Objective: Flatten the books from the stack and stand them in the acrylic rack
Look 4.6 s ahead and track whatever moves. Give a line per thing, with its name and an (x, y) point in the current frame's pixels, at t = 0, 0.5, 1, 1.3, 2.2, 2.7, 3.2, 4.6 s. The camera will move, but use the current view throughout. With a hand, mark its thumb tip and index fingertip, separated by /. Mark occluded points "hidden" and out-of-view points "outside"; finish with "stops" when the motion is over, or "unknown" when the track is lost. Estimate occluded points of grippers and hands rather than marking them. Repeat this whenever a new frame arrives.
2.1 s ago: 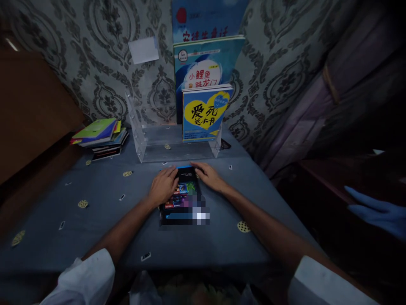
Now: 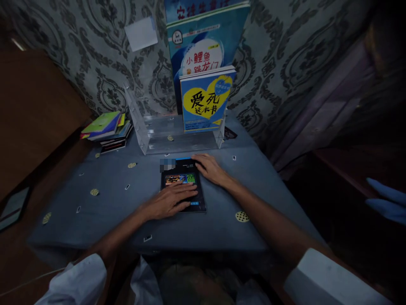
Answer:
left hand: (189, 204)/(201, 194) (179, 184)/(183, 175) (173, 173)/(175, 165) (172, 167)/(173, 160) (168, 166)/(171, 158) (161, 176)/(168, 170) (157, 216)/(167, 204) (173, 220)/(176, 193)
right hand: (196, 163)/(188, 158) (195, 165)/(188, 160) (192, 169)/(187, 163) (187, 169)/(183, 163) (188, 167)/(185, 157) (188, 167)/(186, 158) (188, 167)/(186, 158) (188, 217)/(184, 189)

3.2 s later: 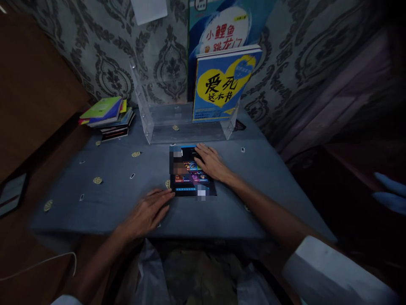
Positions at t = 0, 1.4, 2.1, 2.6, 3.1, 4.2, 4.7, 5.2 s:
blue book with Earth cover: (191, 170) (193, 179) (200, 201) (191, 163) (191, 164) (189, 169) stops
left hand: (167, 206)/(177, 193) (182, 210)/(186, 183) (165, 217)/(180, 199) (175, 170)/(174, 167) (177, 171)/(171, 157) (179, 156)/(185, 149) (194, 153)/(200, 147) (198, 152)/(208, 146)
right hand: (196, 157)/(193, 148) (198, 207)/(193, 180) (218, 226)/(204, 202) (205, 173)/(201, 174) (204, 177)/(204, 163) (200, 164)/(197, 155) (200, 164)/(197, 156) (208, 160)/(201, 154)

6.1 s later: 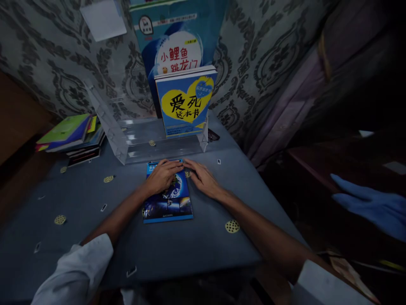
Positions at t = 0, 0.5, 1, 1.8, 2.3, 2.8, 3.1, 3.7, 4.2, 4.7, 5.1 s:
left hand: (173, 173)/(185, 169) (176, 197)/(190, 194) (175, 225)/(193, 221) (147, 175)/(158, 168) (145, 173)/(155, 165) (145, 173)/(155, 166) (145, 173)/(155, 166) (152, 176)/(157, 167) (181, 225)/(183, 200) (184, 222)/(184, 207) (183, 218)/(184, 208)
right hand: (190, 173)/(182, 158) (188, 174)/(179, 164) (186, 175)/(178, 166) (178, 181)/(173, 173) (147, 199)/(138, 192) (146, 230)/(134, 216) (163, 194)/(155, 182) (177, 171)/(173, 164) (177, 171)/(172, 163) (181, 195)/(173, 184) (182, 205)/(174, 192)

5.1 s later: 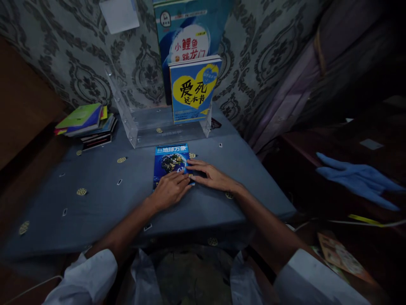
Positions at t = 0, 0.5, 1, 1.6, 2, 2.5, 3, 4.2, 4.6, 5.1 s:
blue book with Earth cover: (173, 167) (173, 167) (170, 167) (169, 168) (170, 168) (170, 168) (169, 173) (183, 168) (183, 151) (187, 152)
left hand: (191, 186)/(191, 180) (189, 185)/(192, 180) (193, 199)/(188, 192) (189, 176)/(186, 171) (190, 171)/(186, 171) (191, 171)/(186, 171) (172, 162)/(166, 153) (167, 149)/(165, 149) (168, 152)/(166, 144) (173, 166)/(170, 152)
right hand: (190, 177)/(183, 168) (190, 177)/(184, 169) (192, 170)/(185, 165) (200, 159)/(190, 155) (201, 158)/(193, 154) (203, 156)/(196, 153) (196, 164)/(191, 164) (197, 161)/(192, 158) (201, 152)/(196, 149) (201, 159)/(200, 155)

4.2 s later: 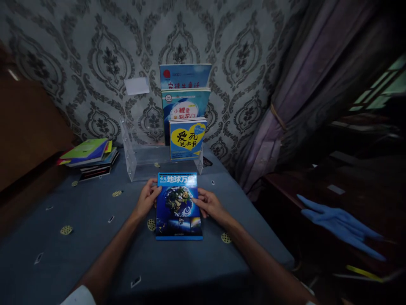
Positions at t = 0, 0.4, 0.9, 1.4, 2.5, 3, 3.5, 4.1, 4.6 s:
blue book with Earth cover: (178, 206) (178, 188) (183, 189) (190, 185) (182, 189) (186, 190) (189, 188) (183, 187) (180, 188)
left hand: (164, 186)/(162, 184) (165, 188)/(164, 180) (168, 203)/(166, 187) (171, 203)/(165, 188) (167, 205)/(164, 191) (170, 207)/(169, 194) (171, 206)/(171, 192) (168, 203)/(163, 188) (168, 203)/(163, 192)
right hand: (191, 199)/(187, 195) (195, 191)/(190, 187) (195, 197)/(194, 193) (193, 196)/(196, 191) (193, 196)/(195, 196) (194, 195)/(195, 193) (195, 194)/(196, 190) (194, 196)/(194, 192) (196, 198)/(199, 200)

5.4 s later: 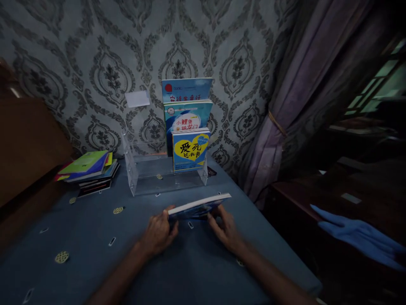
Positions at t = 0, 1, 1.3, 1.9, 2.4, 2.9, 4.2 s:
blue book with Earth cover: (197, 209) (194, 154) (194, 163) (191, 165) (191, 165) (191, 164) (194, 170)
left hand: (175, 221)/(174, 220) (177, 167)/(172, 158) (177, 172)/(173, 168) (176, 169)/(173, 169) (176, 167)/(172, 168) (176, 169)/(172, 169) (178, 174)/(174, 174)
right hand: (208, 214)/(209, 215) (205, 163)/(204, 160) (206, 166)/(206, 165) (207, 163)/(203, 157) (207, 162)/(201, 160) (207, 162)/(201, 160) (210, 167)/(205, 166)

